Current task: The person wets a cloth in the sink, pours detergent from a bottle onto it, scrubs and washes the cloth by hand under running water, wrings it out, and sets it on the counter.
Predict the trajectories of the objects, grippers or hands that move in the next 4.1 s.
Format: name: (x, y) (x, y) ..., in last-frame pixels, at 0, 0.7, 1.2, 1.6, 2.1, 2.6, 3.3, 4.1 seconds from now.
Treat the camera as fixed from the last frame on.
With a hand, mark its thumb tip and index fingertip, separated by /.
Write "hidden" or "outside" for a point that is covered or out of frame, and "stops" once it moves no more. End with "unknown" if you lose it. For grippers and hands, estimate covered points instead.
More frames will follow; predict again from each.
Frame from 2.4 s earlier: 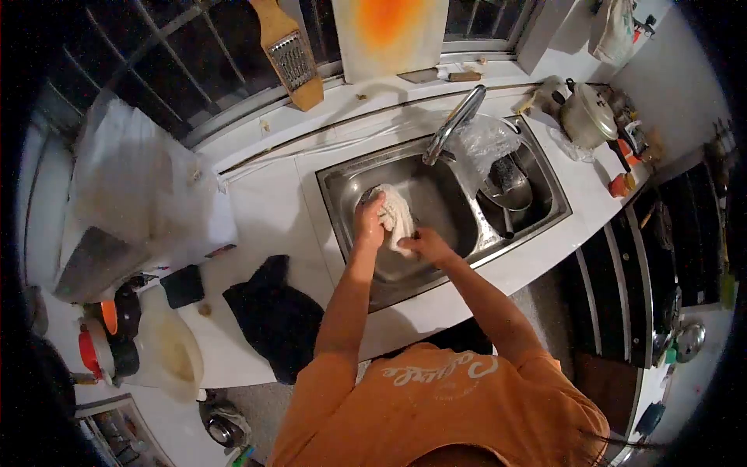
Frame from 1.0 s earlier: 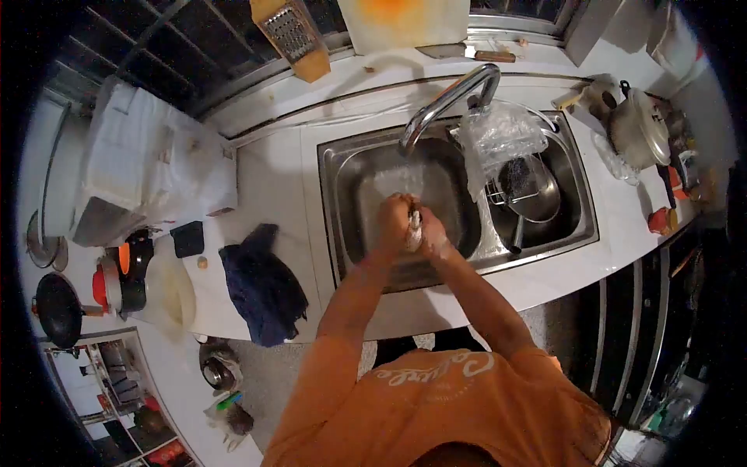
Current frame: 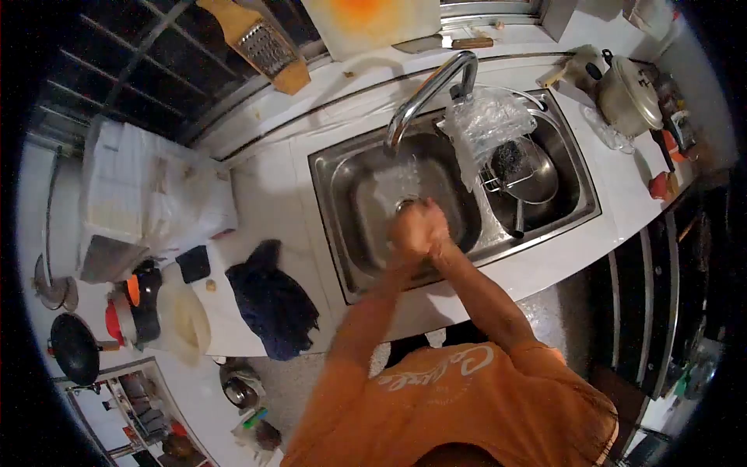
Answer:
white dishcloth with dark trim: hidden hidden (397, 221) (400, 213) (422, 220) (407, 226) (380, 216) hidden
left hand: (430, 210)/(422, 208) (430, 208)/(423, 210) (405, 217)/(401, 203) (398, 209)/(393, 191) (427, 216)/(414, 216) (400, 207)/(394, 202) (346, 201)/(358, 191) (423, 205)/(417, 200)
right hand: (427, 196)/(409, 200) (421, 199)/(404, 202) (401, 209)/(391, 209) (422, 193)/(412, 185) (405, 209)/(407, 209) (410, 209)/(398, 209) (407, 227)/(403, 201) (419, 200)/(406, 200)

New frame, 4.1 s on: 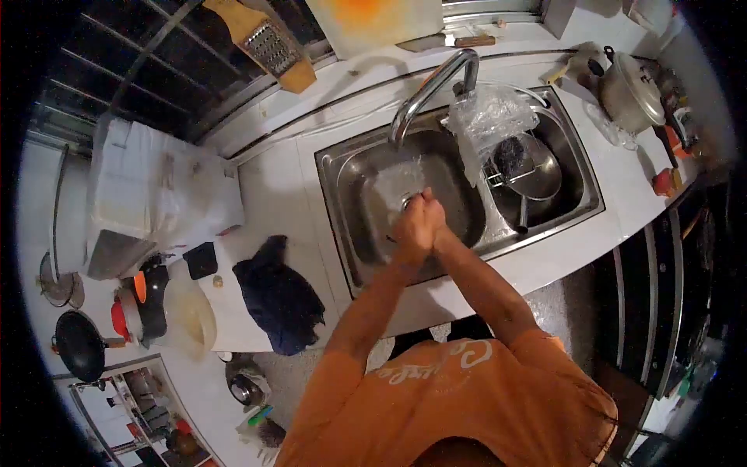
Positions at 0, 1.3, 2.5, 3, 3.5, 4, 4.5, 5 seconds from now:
white dishcloth with dark trim: hidden (395, 238) (406, 190) (402, 191) (399, 192) (386, 179) (396, 175) (418, 193)
left hand: (427, 201)/(421, 196) (387, 215)/(410, 216) (400, 186)/(396, 181) (410, 173)/(407, 160) (390, 177)/(389, 178) (374, 181)/(385, 170) (368, 175)/(388, 159) (408, 190)/(405, 171)
right hand: (424, 196)/(411, 196) (385, 267)/(379, 254) (413, 165)/(407, 176) (404, 156)/(394, 159) (415, 179)/(420, 163) (415, 150)/(430, 119) (426, 156)/(425, 135) (425, 171)/(411, 174)

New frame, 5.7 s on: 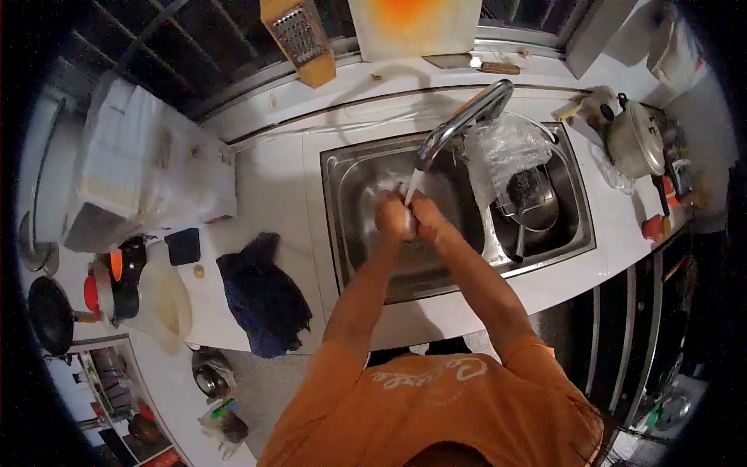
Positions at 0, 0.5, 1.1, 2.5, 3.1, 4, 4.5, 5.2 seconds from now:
white dishcloth with dark trim: (409, 222) (419, 207) (430, 231) (413, 227) (400, 210) (405, 220) (407, 226) (403, 215)
left hand: (399, 194)/(397, 201) (416, 212)/(421, 202) (431, 230)/(422, 217) (379, 200)/(369, 192) (364, 192)/(364, 184) (429, 208)/(421, 212) (392, 196)/(391, 202) (391, 221)/(374, 198)
right hand: (409, 191)/(400, 194) (452, 186)/(448, 180) (425, 201)/(407, 205) (438, 197)/(409, 202) (455, 196)/(441, 188) (430, 202)/(414, 206) (430, 205)/(422, 210) (430, 197)/(405, 179)

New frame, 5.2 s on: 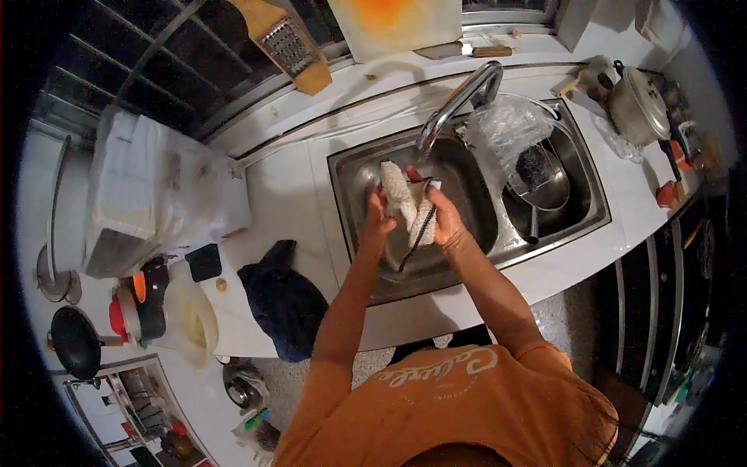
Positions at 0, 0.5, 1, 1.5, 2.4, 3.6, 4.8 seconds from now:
white dishcloth with dark trim: (411, 208) (397, 201) (414, 215) (425, 225) (392, 225) (436, 216) (413, 207)
left hand: (401, 215)/(382, 195) (359, 191)/(355, 171) (435, 196)/(423, 181) (430, 197)/(426, 198) (399, 208)/(389, 206) (448, 228)/(434, 228) (417, 203)/(415, 198)
right hand: (434, 186)/(408, 172) (447, 208)/(436, 188) (436, 205)/(431, 210) (424, 199)/(414, 206) (397, 239)/(393, 226) (439, 198)/(427, 200) (407, 233)/(416, 193)

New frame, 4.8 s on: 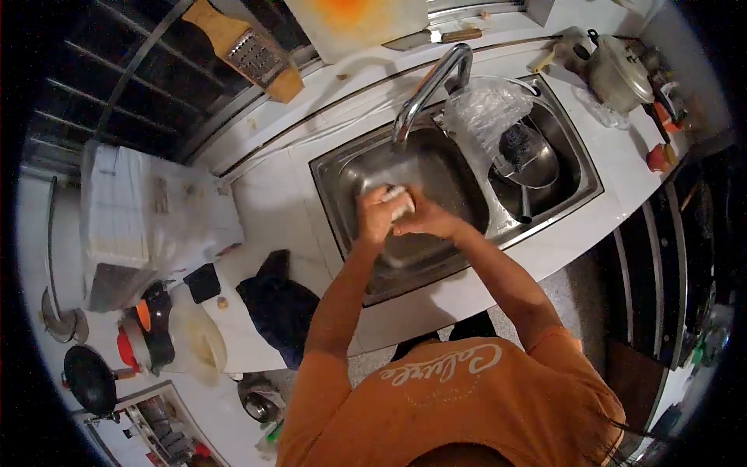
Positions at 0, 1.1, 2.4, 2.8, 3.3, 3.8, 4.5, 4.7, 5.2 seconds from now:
white dishcloth with dark trim: (399, 202) (413, 205) (424, 224) (400, 185) (407, 190) (397, 196) (434, 203) (413, 220) hidden
left hand: (402, 197)/(399, 192) (415, 173)/(409, 181) (381, 185)/(413, 183) (368, 174)/(387, 162) (374, 180)/(386, 170) (402, 202)/(398, 188) (445, 217)/(437, 197) (410, 191)/(406, 192) (424, 212)/(416, 212)
right hand: (396, 228)/(400, 187) (423, 170)/(407, 177) (408, 169)/(410, 156) (423, 166)/(424, 137) (417, 189)/(417, 179) (424, 147)/(424, 134) (432, 175)/(419, 174) (415, 192)/(404, 197) (415, 191)/(407, 199)

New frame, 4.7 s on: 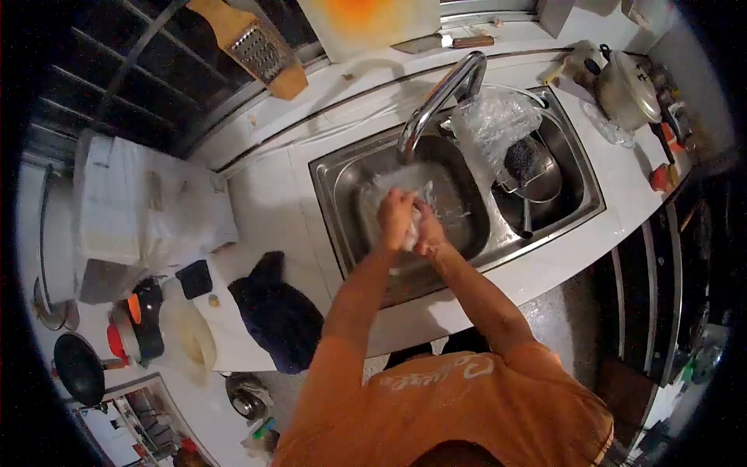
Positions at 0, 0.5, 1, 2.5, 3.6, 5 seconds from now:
white dishcloth with dark trim: (412, 229) hidden hidden (395, 224) hidden hidden
left hand: (411, 199)/(407, 199) (424, 221)/(415, 221) (418, 220)/(420, 222) (368, 191)/(357, 172) (425, 209)/(417, 211) (432, 201)/(424, 201)
right hand: (417, 201)/(405, 205) (416, 199)/(408, 206) (417, 219)/(408, 222) (405, 230)/(403, 221) (418, 209)/(412, 220) (418, 213)/(416, 203)

